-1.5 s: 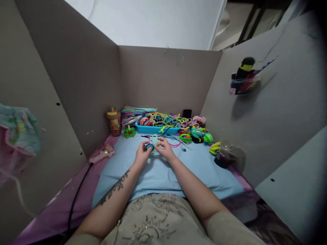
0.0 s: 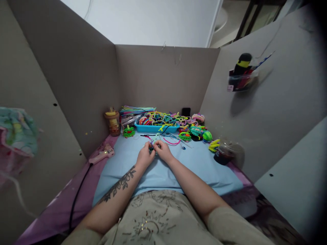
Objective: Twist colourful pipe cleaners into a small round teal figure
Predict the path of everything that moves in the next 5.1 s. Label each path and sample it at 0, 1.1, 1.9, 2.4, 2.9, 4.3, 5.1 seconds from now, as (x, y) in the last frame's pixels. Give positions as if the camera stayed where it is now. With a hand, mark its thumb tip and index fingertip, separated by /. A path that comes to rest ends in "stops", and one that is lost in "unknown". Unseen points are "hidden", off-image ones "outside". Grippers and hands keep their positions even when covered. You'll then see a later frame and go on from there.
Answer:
small round teal pipe cleaner figure: (151, 147) (149, 147) (149, 148) (150, 147) (148, 147) (143, 143) (147, 144)
mint green pipe cleaner: (156, 139) (157, 149) (159, 150) (156, 148) (153, 147) (148, 139) (153, 146)
left hand: (154, 150)/(152, 147) (153, 149)/(149, 146) (153, 150)/(149, 148) (153, 150)/(150, 147) (152, 149)/(148, 146) (147, 142)/(141, 144) (149, 144)/(145, 142)
right hand: (154, 145)/(155, 147) (158, 142)/(159, 145) (166, 140)/(164, 139) (159, 145)/(156, 146) (155, 151)/(152, 146) (156, 151)/(149, 145) (157, 147)/(155, 142)

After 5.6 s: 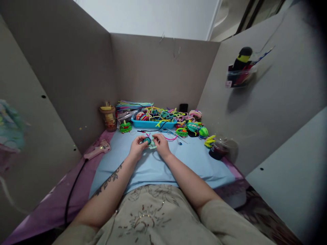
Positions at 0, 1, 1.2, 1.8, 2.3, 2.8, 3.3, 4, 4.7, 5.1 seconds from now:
small round teal pipe cleaner figure: (147, 141) (148, 142) (147, 143) (143, 142) (139, 140) (146, 141) (147, 142) (149, 144) (151, 140) (148, 142)
mint green pipe cleaner: (152, 143) (152, 145) (152, 143) (150, 144) (160, 137) (154, 141) (152, 138) (154, 137) (156, 135) (152, 134)
right hand: (155, 140)/(152, 137) (152, 142)/(150, 141) (152, 142)/(151, 143) (150, 143)/(151, 144) (159, 142)/(159, 142) (150, 143)/(149, 139) (151, 143)/(153, 143) (152, 140)/(154, 141) (155, 136)/(156, 139) (153, 139)/(153, 140)

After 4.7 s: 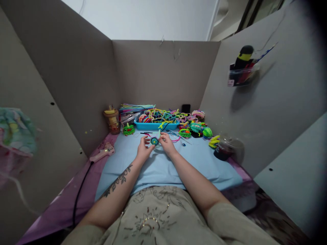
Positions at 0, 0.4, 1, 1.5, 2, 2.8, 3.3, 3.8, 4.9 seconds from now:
small round teal pipe cleaner figure: (154, 142) (152, 144) (150, 144) (150, 144) (150, 144) (149, 145) (147, 142) stops
mint green pipe cleaner: (159, 137) (155, 135) (156, 146) (156, 145) (158, 145) (154, 149) (153, 142) (152, 143) (161, 150)
left hand: (155, 146)/(148, 137) (157, 147)/(150, 135) (155, 146)/(149, 135) (155, 146)/(150, 136) (156, 148)/(150, 137) (155, 147)/(149, 137) (152, 144)/(146, 136) (149, 142)/(142, 135) (151, 143)/(148, 138)
right hand: (158, 138)/(159, 141) (156, 140)/(156, 142) (156, 141)/(155, 141) (158, 143)/(154, 142) (158, 146)/(155, 146) (157, 145)/(153, 143) (155, 145)/(153, 144) (152, 146)/(152, 147) (158, 142)/(157, 138)

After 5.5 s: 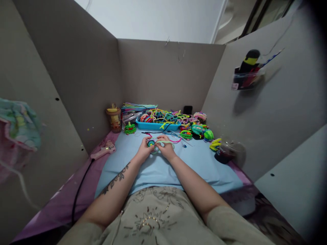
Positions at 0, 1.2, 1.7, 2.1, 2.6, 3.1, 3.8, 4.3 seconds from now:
small round teal pipe cleaner figure: (151, 144) (151, 139) (153, 140) (153, 141) (155, 139) (155, 139) (152, 142) (148, 140)
right hand: (156, 143)/(156, 143) (155, 143)/(156, 142) (159, 140)/(159, 141) (159, 140)/(160, 140) (159, 139)/(159, 141) (160, 138)/(159, 139) (157, 141)/(157, 143) (158, 141)/(156, 140)

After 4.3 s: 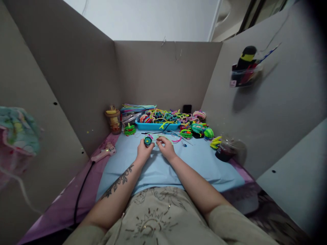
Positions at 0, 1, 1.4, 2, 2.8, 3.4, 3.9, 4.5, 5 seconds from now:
mint green pipe cleaner: (159, 142) (157, 142) (158, 144) hidden hidden hidden hidden (154, 148) (159, 151)
right hand: (157, 142)/(156, 141) (158, 143)/(154, 140) (157, 144)/(155, 145) (157, 147)/(155, 146) (157, 146)/(154, 145) (158, 147)/(154, 147) (157, 147)/(154, 143) (155, 148)/(154, 144) (155, 145)/(155, 147)

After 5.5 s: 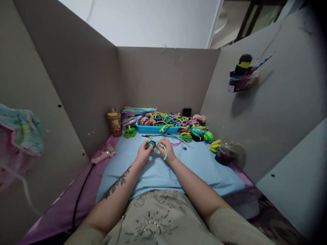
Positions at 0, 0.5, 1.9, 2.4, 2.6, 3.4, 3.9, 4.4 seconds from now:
mint green pipe cleaner: (165, 150) (163, 144) (160, 141) (159, 140) (159, 140) (156, 142) (157, 143) hidden

